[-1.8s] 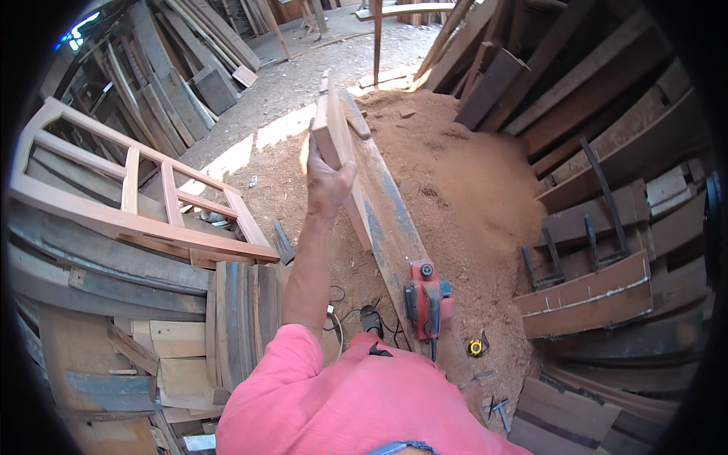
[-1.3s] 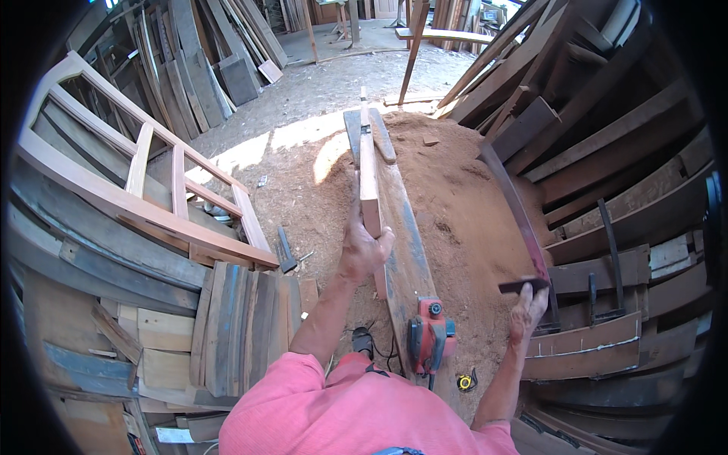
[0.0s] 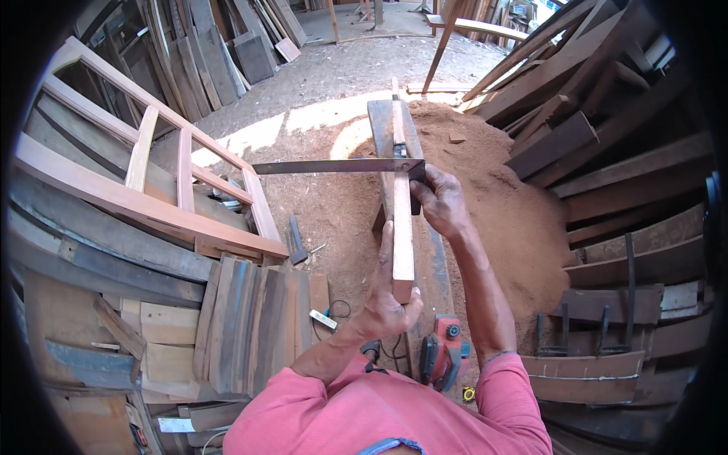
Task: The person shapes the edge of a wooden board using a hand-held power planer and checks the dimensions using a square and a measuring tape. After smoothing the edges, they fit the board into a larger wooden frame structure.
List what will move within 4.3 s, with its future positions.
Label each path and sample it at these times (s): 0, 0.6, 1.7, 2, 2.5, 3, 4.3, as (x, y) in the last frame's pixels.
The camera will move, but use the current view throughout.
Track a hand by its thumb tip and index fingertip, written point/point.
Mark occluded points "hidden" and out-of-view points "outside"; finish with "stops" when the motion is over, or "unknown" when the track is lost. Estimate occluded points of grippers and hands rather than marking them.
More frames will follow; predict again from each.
wide pale wooden board: (400, 184) (399, 213) (412, 219) (416, 225) (419, 236) (418, 233) (393, 297)
metal try square: (353, 166) (520, 336) (483, 412) stops
red and teal power planer: (444, 353) (444, 353) (444, 353) (439, 347) (469, 415) outside hidden
left hand: (409, 292)/(386, 228) (406, 310)/(387, 264) (422, 331)/(416, 297) (420, 318)/(413, 284) (418, 313)/(417, 275) (415, 306)/(417, 269) (353, 378)/(356, 354)
right hand: (410, 185)/(407, 178) (513, 332)/(510, 332) (460, 380)/(463, 374) (434, 358)/(443, 350) (460, 423)/(459, 420) outside (448, 358)/(441, 355)

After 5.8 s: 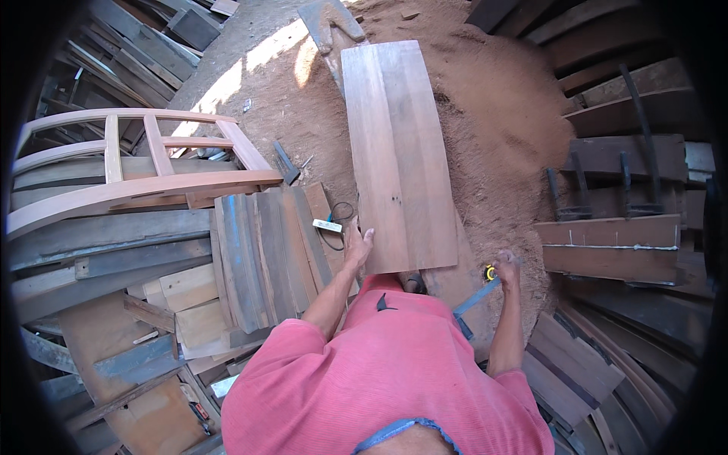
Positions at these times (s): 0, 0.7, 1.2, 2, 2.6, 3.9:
yellow tape measure: (490, 273) (485, 276) (490, 277) (454, 272) (473, 246) (490, 241)
left hand: (372, 231)/(355, 216) (378, 259)/(362, 231) (379, 261)/(365, 232) (430, 278)/(432, 274) (357, 252)/(356, 252) (359, 252)/(355, 247)
right hand: (498, 253)/(496, 251) (491, 270)/(499, 262) (488, 273)/(503, 271) (450, 273)/(452, 263) (471, 254)/(467, 236) (491, 245)/(483, 230)

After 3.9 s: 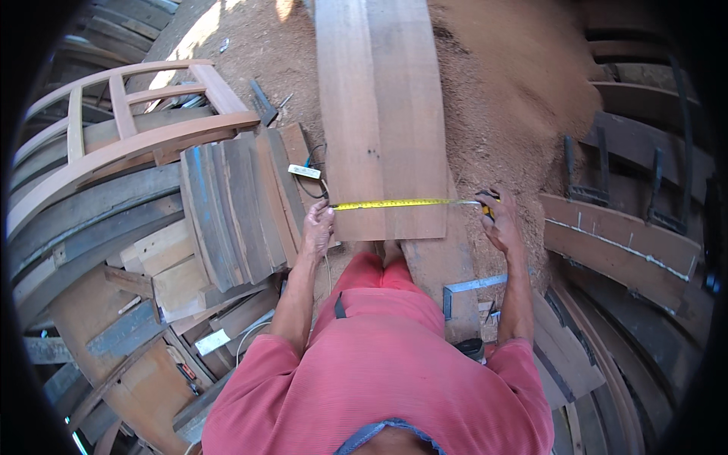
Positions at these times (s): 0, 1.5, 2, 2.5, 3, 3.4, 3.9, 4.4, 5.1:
yellow tape measure: (487, 208) (485, 181) (481, 102) (478, 99) (473, 93) (468, 21) outside outside (460, 28)
left hand: (331, 209)/(328, 202) (324, 173)/(309, 167) (320, 111)/(312, 105) (319, 110)/(318, 112) (324, 88)/(301, 87) (386, 68)/(346, 55) stops
right hand: (488, 217)/(481, 197) (485, 188)/(480, 173) (482, 111)/(475, 98) (479, 108)/(472, 92) (475, 101)/(468, 88) (470, 27)/(464, 19) outside outside (458, 32)/(457, 26)

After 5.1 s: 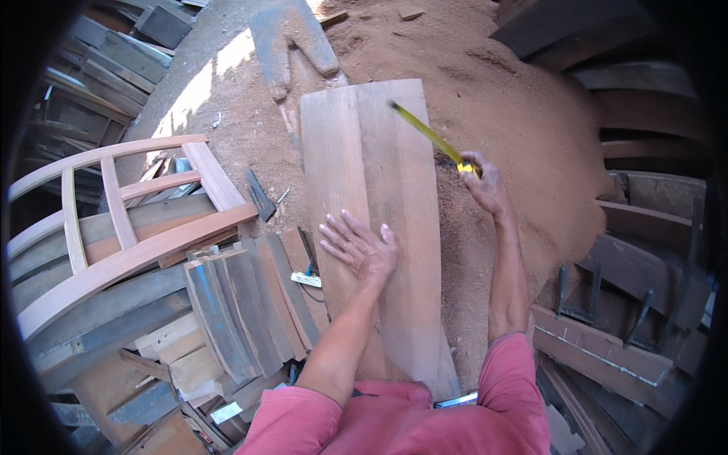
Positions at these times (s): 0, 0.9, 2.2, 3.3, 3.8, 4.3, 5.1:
wide pale wooden board: (375, 212) (375, 212) (387, 200) (386, 200) (392, 193) (384, 190) (399, 187)
yellow tape measure: (468, 169) (482, 288) stops
left hand: (382, 230)/(338, 213) (387, 222)/(353, 196) unknown
right hand: (464, 175)/(463, 159) (460, 326)/(467, 316) (440, 348)/(442, 337) (443, 347)/(443, 339) (445, 342)/(445, 334) (442, 341)/(442, 332) (450, 347)/(451, 349)

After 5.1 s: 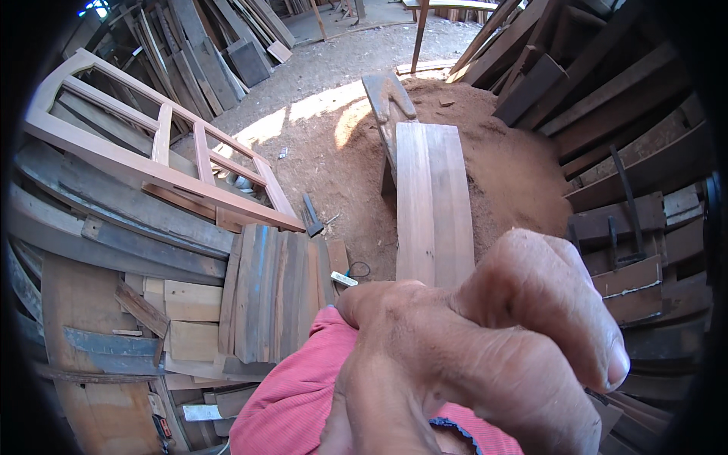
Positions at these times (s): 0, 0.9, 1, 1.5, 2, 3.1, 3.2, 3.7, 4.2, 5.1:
wide pale wooden board: (433, 205) (442, 245) (433, 216) (429, 223) (419, 218) (413, 213) stops
metal try square: (514, 348) (514, 348) (514, 348) (514, 348) (514, 348) (514, 348) (514, 348) (514, 348) (514, 348) (499, 352)
left hand: outside (443, 207)/(501, 205) (438, 210)/(442, 190) (401, 279)/(393, 271) (387, 273)/(385, 268) (435, 291)/(427, 262) (437, 291)/(429, 260) (428, 288)/(418, 258) (428, 286)/(418, 257) (413, 277)/(398, 251)
right hand: (475, 316)/(475, 321) (470, 317)/(471, 314) (467, 313)/(468, 309) (461, 309)/(469, 308) (441, 307)/(450, 310) (585, 315)/(583, 324) (598, 311)/(596, 319) (618, 292)/(615, 303) (615, 292)/(615, 303) (463, 374)/(475, 368)

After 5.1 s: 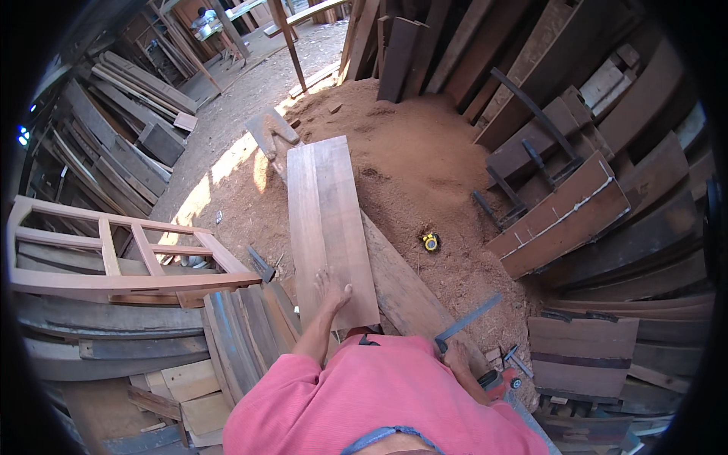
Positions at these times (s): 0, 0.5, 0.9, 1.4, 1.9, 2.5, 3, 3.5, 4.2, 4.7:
wide pale wooden board: (329, 227) (334, 234) (331, 234) (331, 224) (343, 226) (351, 228) (352, 223) (336, 248) (277, 242) (246, 218)
metal try square: (463, 323) (455, 316) (388, 270) (377, 275) (379, 202) (315, 259) (319, 261) (319, 298) (251, 225) (241, 178)
left hand: (351, 288)/(329, 270) (320, 309)/(314, 309) (318, 310)/(318, 304) (319, 306)/(313, 297) (355, 311)/(341, 283) (370, 310)/(351, 279) (374, 316)/(356, 284) (397, 334)/(365, 308) (329, 337)/(291, 301) (299, 324)/(272, 291)
right hand: (442, 355)/(454, 344) (442, 318)/(456, 316) (379, 304)/(392, 297) (374, 307)/(386, 300) (408, 235)/(407, 225) (368, 261)/(364, 257) (375, 264)/(368, 259) (377, 283)/(367, 281) (307, 220)/(302, 213) (291, 173)/(283, 167)

